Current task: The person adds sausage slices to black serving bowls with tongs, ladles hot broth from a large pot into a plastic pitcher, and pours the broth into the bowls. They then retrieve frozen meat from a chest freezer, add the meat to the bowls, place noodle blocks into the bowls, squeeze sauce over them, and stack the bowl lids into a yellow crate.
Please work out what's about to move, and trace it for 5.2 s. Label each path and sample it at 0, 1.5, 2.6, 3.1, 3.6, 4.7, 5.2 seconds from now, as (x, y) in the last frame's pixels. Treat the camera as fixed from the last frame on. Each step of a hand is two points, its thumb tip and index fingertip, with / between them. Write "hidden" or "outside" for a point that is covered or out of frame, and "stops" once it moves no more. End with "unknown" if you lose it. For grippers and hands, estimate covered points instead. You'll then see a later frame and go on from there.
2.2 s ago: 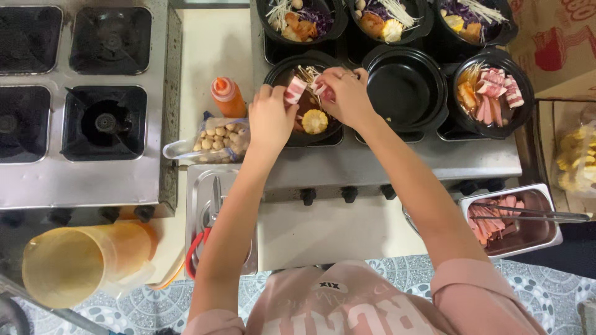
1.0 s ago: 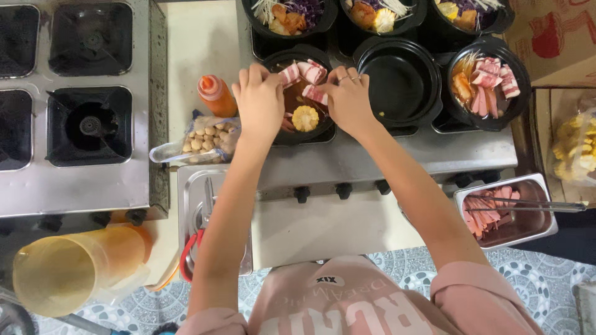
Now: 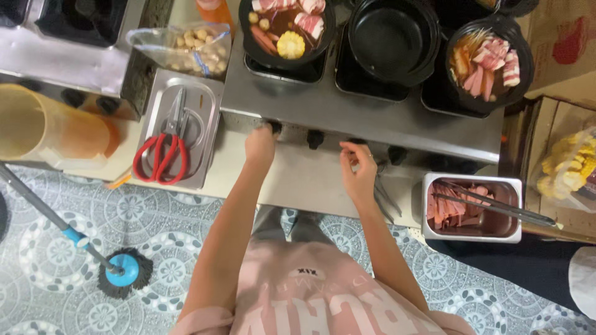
black stove knob: (273, 128) (273, 139) stops
black stove knob: (442, 165) (442, 165) (442, 165) (427, 167) (415, 167) (439, 169) hidden
steel tray of sausage slices: (472, 207) (472, 207) (451, 217) (436, 227) (434, 227) (437, 212) (426, 222)
left hand: (277, 134)/(269, 133) (275, 144)/(278, 149) (399, 217)/(390, 203) (384, 224)/(377, 211) (385, 225)/(377, 216) (393, 208)/(377, 201) (490, 199)/(490, 189)
right hand: (343, 155)/(343, 145) (375, 204)/(376, 197) (446, 178)/(452, 176) (419, 164)/(426, 172) (411, 174)/(416, 169) (428, 169)/(430, 169) (586, 176)/(591, 170)

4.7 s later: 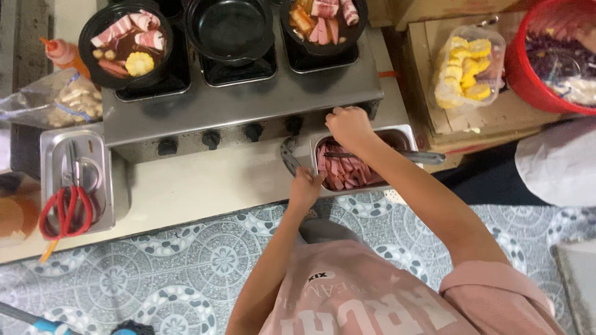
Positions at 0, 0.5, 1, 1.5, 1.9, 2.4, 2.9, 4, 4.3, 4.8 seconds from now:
cardboard noodle box: (447, 9) (447, 9) (447, 9) outside outside outside outside stops
round dry noodle block: hidden hidden hidden hidden hidden outside outside (338, 8) (337, 24) (337, 26)
round dry noodle block: hidden hidden hidden hidden hidden outside outside (218, 103) (205, 104) (176, 99)
left hand: (323, 173)/(308, 173) (360, 121)/(360, 112) outside outside outside outside outside (203, 125)/(196, 123) (190, 124)/(184, 123) (157, 120)/(152, 118)
right hand: (330, 123)/(333, 122) (442, 67)/(444, 60) outside outside outside outside outside (364, 3)/(365, 9) (361, 5)/(366, 0) (340, 39)/(351, 26)

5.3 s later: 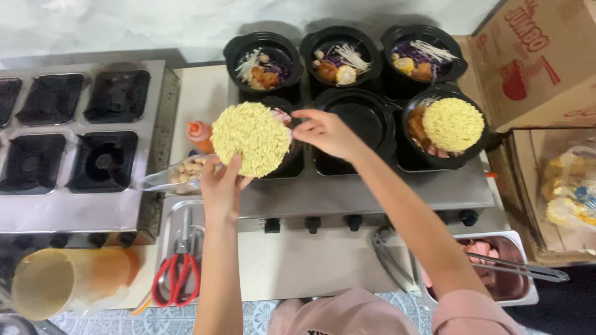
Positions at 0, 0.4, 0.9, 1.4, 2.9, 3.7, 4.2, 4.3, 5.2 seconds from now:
round dry noodle block: (250, 140) (252, 124) (282, 129) (268, 138) stops
orange sauce squeeze bottle: (201, 136) (201, 136) (201, 136) (201, 136) (210, 130) (289, 80) (284, 82) (284, 82) (291, 82)
left hand: (235, 159)/(229, 157) (238, 138)/(239, 143) (236, 145)/(232, 139) (243, 164)/(238, 159) (184, 218)/(181, 218) (253, 197)/(254, 199) (268, 199)/(268, 199) stops
right hand: (296, 133)/(291, 116) (281, 118)/(285, 114) (299, 110)/(304, 106) (277, 123)/(278, 117) (192, 130)/(216, 109) (273, 97)/(260, 91) (265, 105)/(262, 93) stops

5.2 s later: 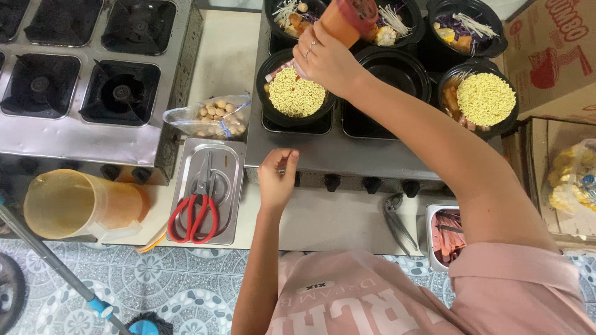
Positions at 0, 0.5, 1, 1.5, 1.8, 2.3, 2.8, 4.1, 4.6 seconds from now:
orange sauce squeeze bottle: (337, 33) (339, 34) (359, 49) (462, 102) (577, 106) (535, 92) (548, 85) (546, 84) (543, 89)
left hand: (296, 152)/(295, 154) (296, 153)/(294, 155) (299, 154)/(298, 155) (357, 176)/(354, 174) (420, 183)/(415, 182) (449, 192)/(445, 190) (431, 175)/(426, 174) (450, 180)/(444, 179) (456, 182)/(449, 182)
right hand: (301, 55)/(307, 41) (305, 56)/(310, 44) (337, 55)/(330, 32) (435, 99)/(464, 74) (534, 103)/(550, 86) (503, 89)/(509, 75) (513, 81)/(520, 71) (514, 80)/(521, 71) unknown

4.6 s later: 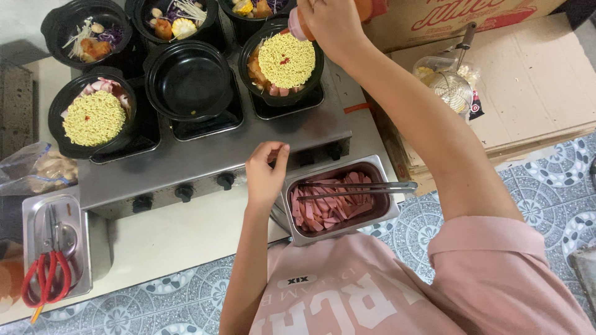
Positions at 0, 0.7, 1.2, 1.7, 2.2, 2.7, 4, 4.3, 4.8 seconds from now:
orange sauce squeeze bottle: (335, 22) (336, 31) (375, 136) (363, 153) hidden hidden hidden hidden hidden
left hand: (286, 146)/(284, 148) (297, 152)/(294, 153) (320, 186)/(318, 184) (347, 204)/(347, 202) outside outside outside outside outside

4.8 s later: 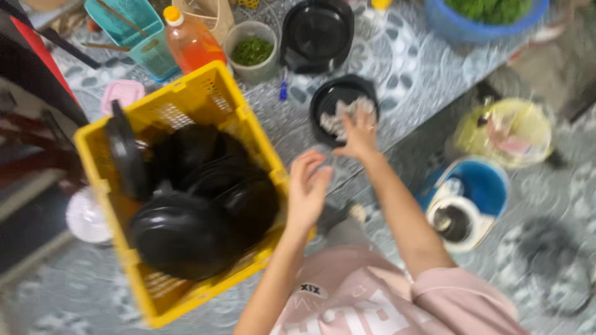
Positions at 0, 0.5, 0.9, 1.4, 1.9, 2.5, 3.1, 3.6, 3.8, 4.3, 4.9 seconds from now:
black bowl lid: (344, 110) (342, 138) (359, 131) (353, 95) (372, 83) (386, 74) (375, 58) (372, 55) (375, 66) (382, 78) (363, 68)
grey wiping cloth: (346, 117) (354, 141) (352, 123) (379, 84) (376, 46) (419, 55) outside (434, 20) (405, 3) (392, 20) (410, 18)
left hand: (326, 172)/(319, 159) (313, 156)/(306, 163) (326, 124)/(324, 132) (316, 98)/(324, 108) (334, 98)/(336, 106) (355, 75)/(332, 78) (340, 72)/(348, 68) (331, 72)/(340, 68) (334, 69)/(341, 67) (334, 73)/(345, 74) (312, 87)/(326, 82)
right hand: (332, 155)/(341, 116) (344, 177)/(340, 159) (341, 139)/(340, 135) (364, 104)/(365, 96) (356, 69)/(356, 62) (396, 95)/(386, 85) (415, 55)/(403, 28) (388, 84)/(375, 64) (372, 55)/(355, 40) (368, 64)/(355, 58) (367, 95)/(350, 79)

